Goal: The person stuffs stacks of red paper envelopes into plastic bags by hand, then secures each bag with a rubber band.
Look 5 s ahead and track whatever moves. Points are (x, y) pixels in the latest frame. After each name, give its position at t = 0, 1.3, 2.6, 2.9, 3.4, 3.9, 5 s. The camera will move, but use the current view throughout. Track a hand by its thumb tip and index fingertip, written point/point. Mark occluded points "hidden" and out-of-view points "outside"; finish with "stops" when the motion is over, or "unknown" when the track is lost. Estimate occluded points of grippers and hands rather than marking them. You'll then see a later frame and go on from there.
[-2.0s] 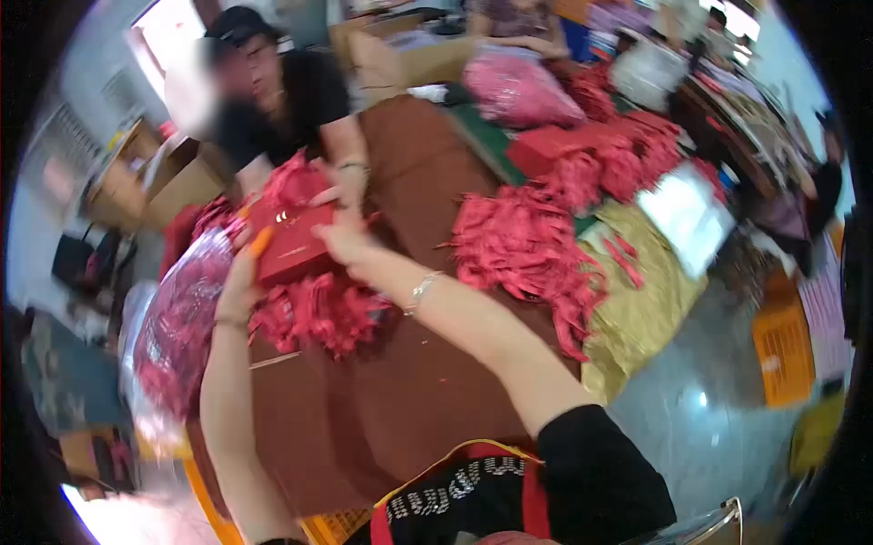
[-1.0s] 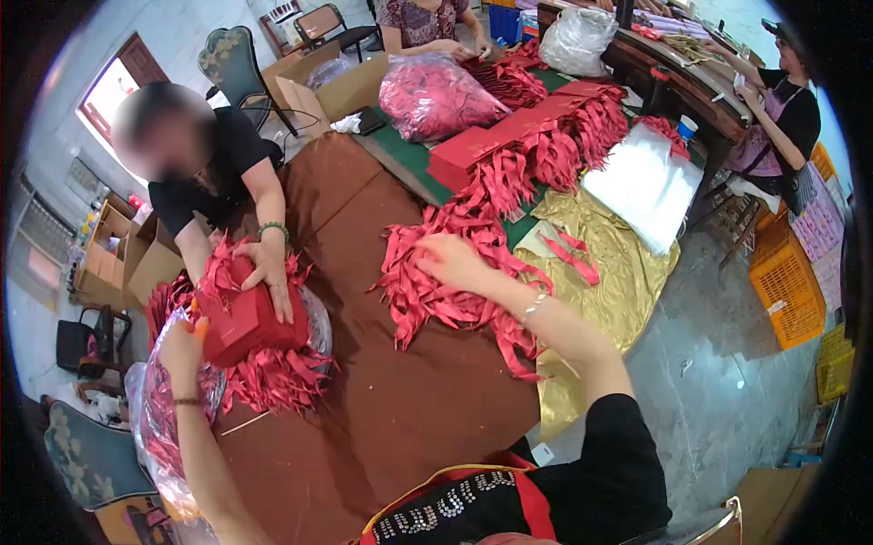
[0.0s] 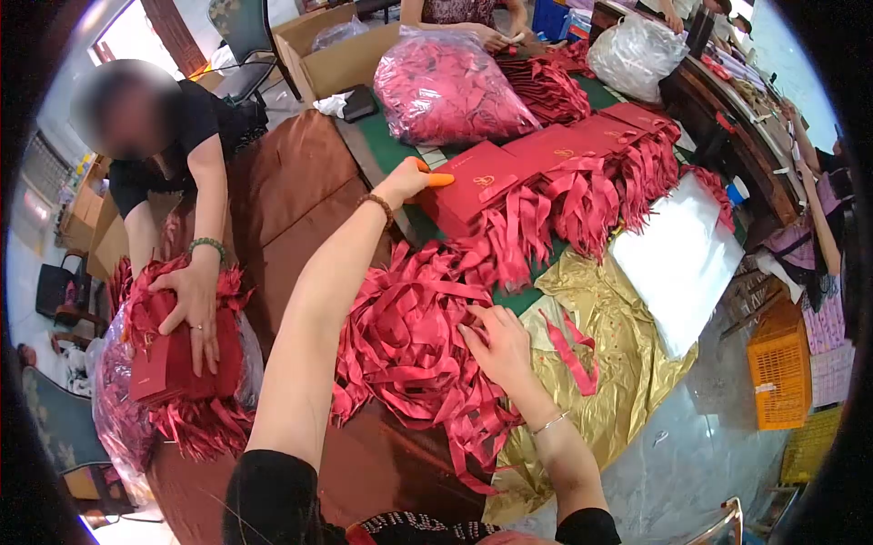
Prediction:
stack of red paper bags with gold logo: (471, 191) (317, 461) (328, 480) (339, 464) (326, 478) stops
left hand: (450, 175)/(428, 173) (294, 508)/(274, 470) (319, 522)/(259, 479) outside/(224, 498) (252, 496)/(251, 472) (251, 508)/(250, 480) (256, 516)/(253, 474)
right hand: (468, 328)/(476, 309) (398, 407)/(407, 341) (339, 519)/(337, 465) (352, 502)/(342, 469) stops

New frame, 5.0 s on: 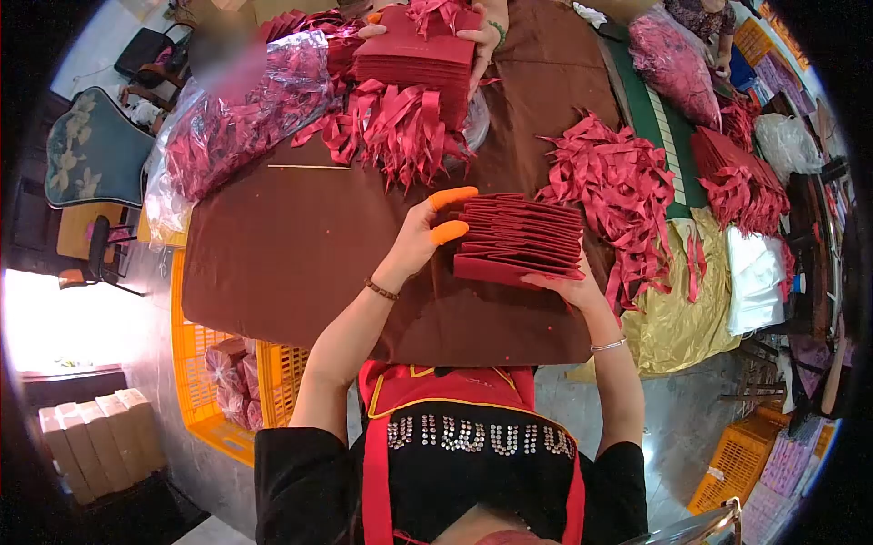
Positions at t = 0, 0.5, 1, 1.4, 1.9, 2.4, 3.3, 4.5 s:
stack of red paper bags with gold logo: (518, 241) (516, 238) (527, 249) (530, 233) (527, 229) (481, 230) (468, 244) hidden
small bunch of red paper bags with gold logo: hidden hidden hidden hidden (285, 33) (285, 33) (285, 33) (308, 24)
left hand: (467, 227)/(471, 192) (497, 284)/(457, 185) (500, 265)/(494, 230) (499, 255)/(490, 216) (498, 249)/(492, 218) (453, 249)/(449, 218) (293, 28)/(295, 22) (311, 36)/(301, 29)
right hand: (528, 274)/(540, 238) (527, 282)/(557, 221) (671, 165)/(676, 150) (720, 157)/(731, 144) (645, 133)/(649, 110) (495, 271)/(525, 212) (486, 244)/(493, 215) (469, 191)/(474, 181)

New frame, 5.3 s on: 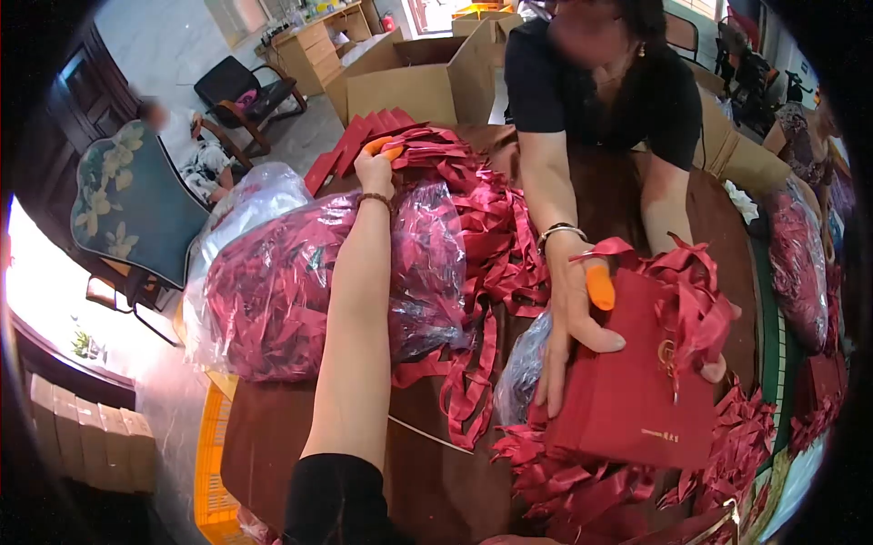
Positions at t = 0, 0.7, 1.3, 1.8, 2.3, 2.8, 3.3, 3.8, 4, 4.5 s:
small bunch of red paper bags with gold logo: (406, 142) (398, 439) (326, 455) (321, 494) (352, 459) (350, 476) outside outside outside outside
left hand: (397, 149)/(391, 137) (319, 459)/(320, 436) (255, 505)/(239, 471) (257, 494)/(262, 472) (337, 450)/(350, 418) (372, 489)/(373, 451) outside outside outside outside
right hand: (597, 507)/(606, 481) outside/(617, 537) outside outside outside outside outside outside outside outside

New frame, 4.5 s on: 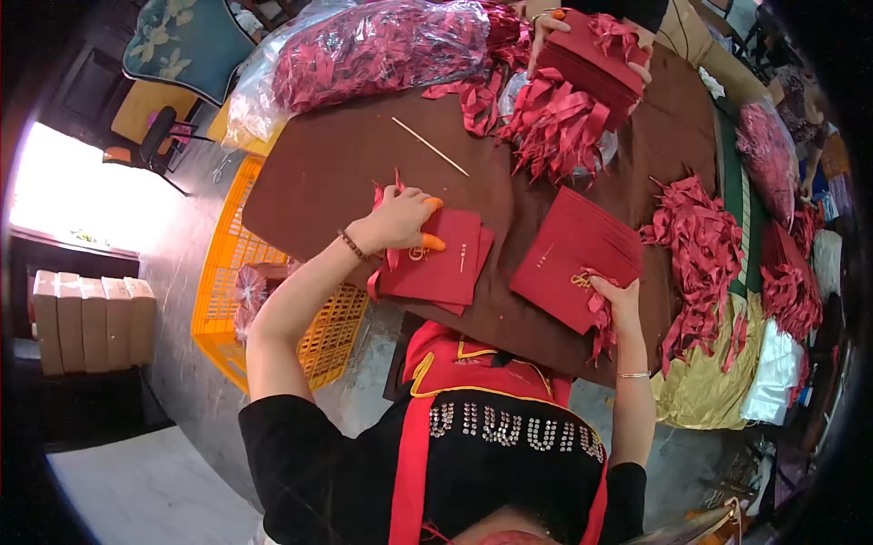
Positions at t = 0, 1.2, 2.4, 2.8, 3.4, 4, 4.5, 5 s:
stack of red paper bags with gold logo: (577, 260) (575, 254) (575, 256) (592, 250) (580, 255) (579, 257) (568, 263) (565, 274)
small bunch of red paper bags with gold logo: (436, 258) (431, 249) (427, 238) (561, 284) (553, 268) (555, 271) hidden hidden
left hand: (438, 245)/(437, 199) (402, 238)/(384, 208) (421, 230)/(418, 181) (566, 253)/(573, 210) (571, 242)/(571, 199) (562, 240)/(556, 188) (545, 275)/(541, 197) (545, 291)/(546, 237)
right hand: (597, 276)/(608, 249) (599, 266)/(616, 248) (590, 276)/(612, 257) (591, 272)/(603, 257) (600, 275)/(588, 259) (617, 270)/(597, 255) (585, 319)/(615, 257) (594, 288)/(600, 267)

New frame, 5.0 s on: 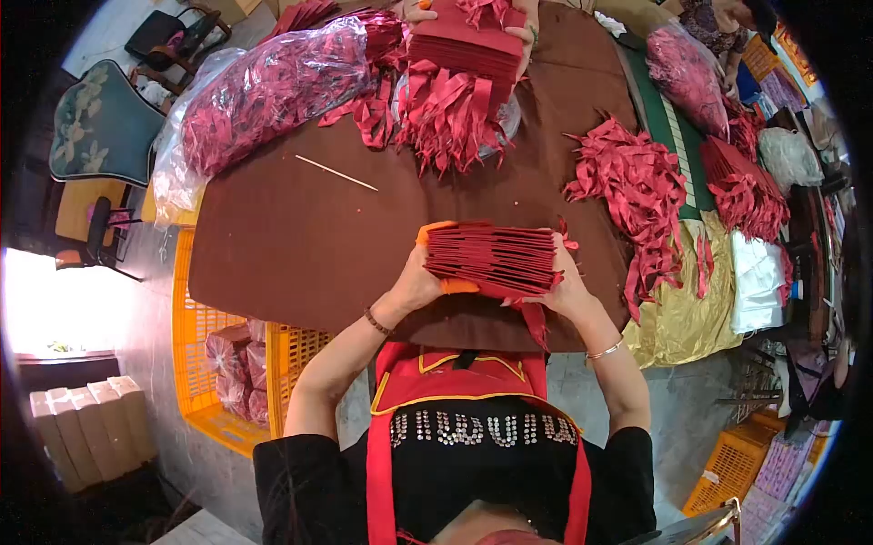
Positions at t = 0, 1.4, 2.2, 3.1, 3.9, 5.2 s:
stack of red paper bags with gold logo: (491, 258) (518, 263) (537, 270) (528, 262) (524, 265) (540, 268)
left hand: (475, 281)/(460, 227) (502, 305)/(521, 222) (502, 282)/(522, 230) (501, 274)/(515, 227) (503, 272)/(515, 229) (496, 274)/(507, 233)
right hand: (527, 262)/(526, 239) (518, 279)/(531, 242) (601, 294)/(611, 265) (549, 292)/(559, 284) (552, 321)/(560, 323) (551, 311)/(600, 251)

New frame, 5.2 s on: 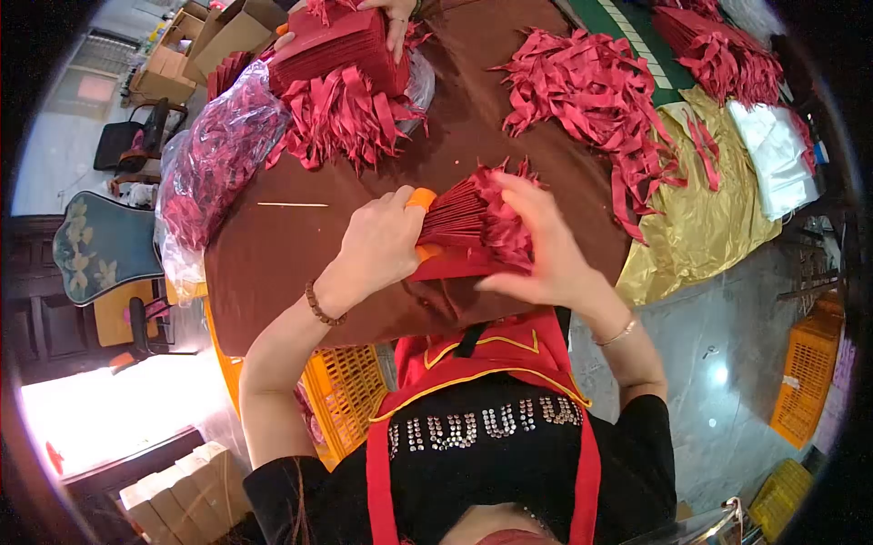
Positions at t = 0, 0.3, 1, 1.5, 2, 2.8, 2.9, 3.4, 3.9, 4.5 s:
stack of red paper bags with gold logo: (461, 229) (451, 229) (445, 237) (425, 230) (417, 220) (417, 218) (411, 219) (415, 229) (411, 236) (445, 228)
left hand: (431, 249)/(422, 204) (433, 248)/(420, 205) (418, 269)/(402, 179) (417, 256)/(386, 214) (418, 252)/(385, 203) (412, 253)/(377, 211) (405, 254)/(372, 204) (332, 236)/(381, 218) (356, 257)/(376, 216) (414, 254)/(400, 219)
right hand: (488, 273)/(502, 186) (455, 275)/(446, 164) (454, 254)/(454, 196) (451, 262)/(453, 195) (451, 256)/(443, 184) (447, 252)/(440, 182) (440, 251)/(432, 184) (441, 249)/(439, 196) (444, 243)/(448, 203) (479, 157)/(463, 130)

